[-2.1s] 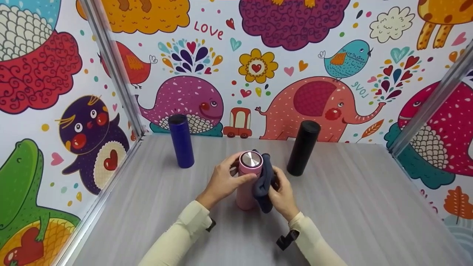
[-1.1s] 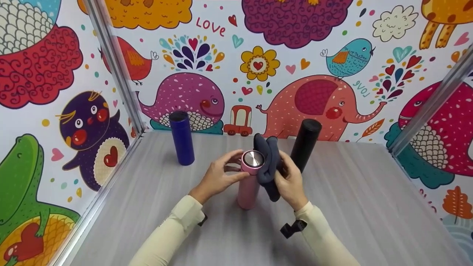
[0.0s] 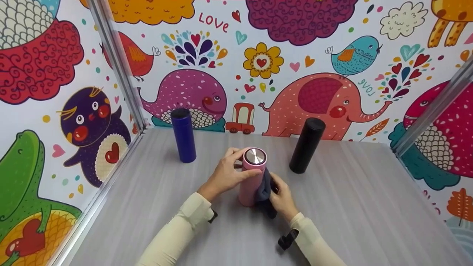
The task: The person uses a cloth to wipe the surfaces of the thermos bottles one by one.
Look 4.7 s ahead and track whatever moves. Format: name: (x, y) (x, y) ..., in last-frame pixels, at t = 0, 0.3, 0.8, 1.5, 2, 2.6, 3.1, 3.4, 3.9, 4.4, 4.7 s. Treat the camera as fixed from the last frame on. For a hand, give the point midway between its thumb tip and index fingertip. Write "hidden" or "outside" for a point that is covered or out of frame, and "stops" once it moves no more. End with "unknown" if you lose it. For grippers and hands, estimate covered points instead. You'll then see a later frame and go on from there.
dark grey cloth: (265, 191) (268, 183) (270, 161) (269, 176) (265, 192) (266, 165) (267, 161) (266, 167) (264, 190) (262, 193) (265, 178)
right hand: (263, 182) (266, 176) (272, 160) (268, 172) (264, 182) (268, 163) (269, 159) (266, 164) (263, 181) (261, 184) (266, 173)

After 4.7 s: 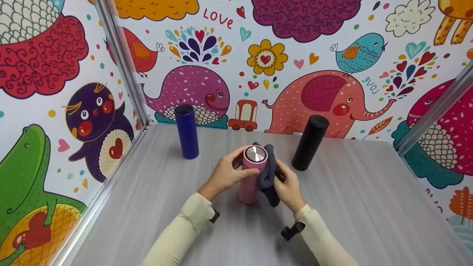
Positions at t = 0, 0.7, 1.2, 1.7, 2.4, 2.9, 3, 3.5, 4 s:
pink thermos bottle: (251, 177) (250, 177) (248, 188) (250, 179) (249, 187) (251, 178) (251, 178) (250, 176) (243, 162)
dark grey cloth: (268, 174) (270, 162) (268, 159) (263, 152) (264, 158) (263, 153) (266, 155) (277, 160) (297, 155)
left hand: (255, 161) (254, 161) (251, 164) (253, 162) (249, 166) (253, 161) (253, 161) (250, 160) (217, 149)
right hand: (269, 169) (275, 165) (256, 179) (256, 163) (255, 179) (262, 162) (266, 163) (282, 160) (308, 155)

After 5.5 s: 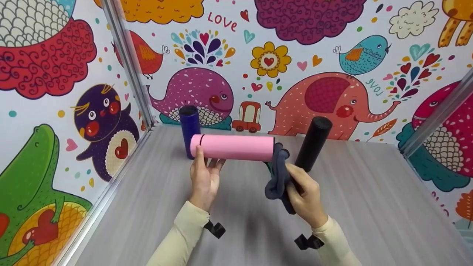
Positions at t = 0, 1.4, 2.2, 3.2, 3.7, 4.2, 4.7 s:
pink thermos bottle: (233, 147) (234, 148) (231, 149) (231, 148) (229, 119) (236, 127) (240, 137)
dark grey cloth: (279, 176) (281, 165) (277, 172) (326, 172) (323, 174) (323, 176) (318, 178)
left hand: (200, 147) (202, 147) (199, 147) (198, 145) (212, 108) (231, 111) (240, 122)
right hand: (284, 175) (288, 165) (283, 169) (332, 171) (329, 172) (329, 175) (324, 177)

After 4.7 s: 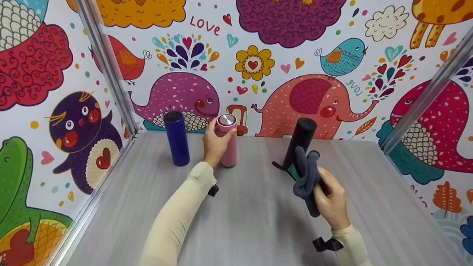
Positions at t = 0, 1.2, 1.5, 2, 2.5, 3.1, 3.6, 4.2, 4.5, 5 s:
dark grey cloth: (306, 179) (309, 182) (310, 184) (309, 185) (308, 184) (308, 185) (312, 186) (308, 182) (301, 183) (292, 172)
black thermos bottle: (299, 143) (299, 143) (299, 143) (299, 143) (299, 143) (299, 144) (293, 146) (262, 162) (251, 175) (251, 181)
left hand: (226, 126) (223, 141) (223, 160) (234, 152) (283, 114) (302, 128) (300, 129) (265, 144) (253, 159) (253, 166)
right hand: (312, 178) (315, 182) (315, 183) (315, 184) (315, 184) (314, 185) (317, 186) (313, 183) (307, 183) (298, 173)

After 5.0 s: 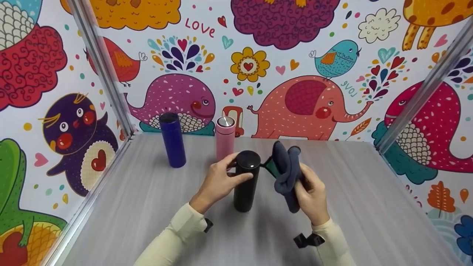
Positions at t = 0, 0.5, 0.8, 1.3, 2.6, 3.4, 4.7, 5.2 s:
dark grey cloth: (287, 173) (268, 164) (263, 173) (260, 196) (263, 166) (260, 198) (263, 174) (259, 199)
right hand: (293, 173) (271, 162) (265, 171) (258, 187) (266, 165) (257, 189) (264, 174) (258, 189)

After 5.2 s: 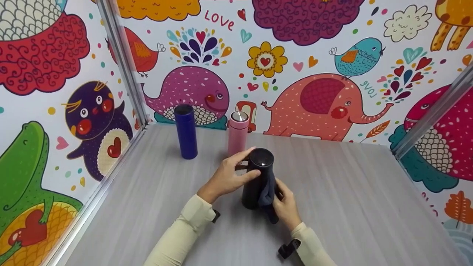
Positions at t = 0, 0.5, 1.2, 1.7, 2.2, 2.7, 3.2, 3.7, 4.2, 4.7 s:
dark grey cloth: (268, 196) (271, 185) (278, 164) (275, 182) (271, 194) (276, 178) (277, 160) (276, 173) (271, 196) (276, 177)
right hand: (268, 186) (272, 179) (280, 163) (274, 177) (270, 186) (276, 173) (279, 160) (275, 168) (269, 186) (276, 171)

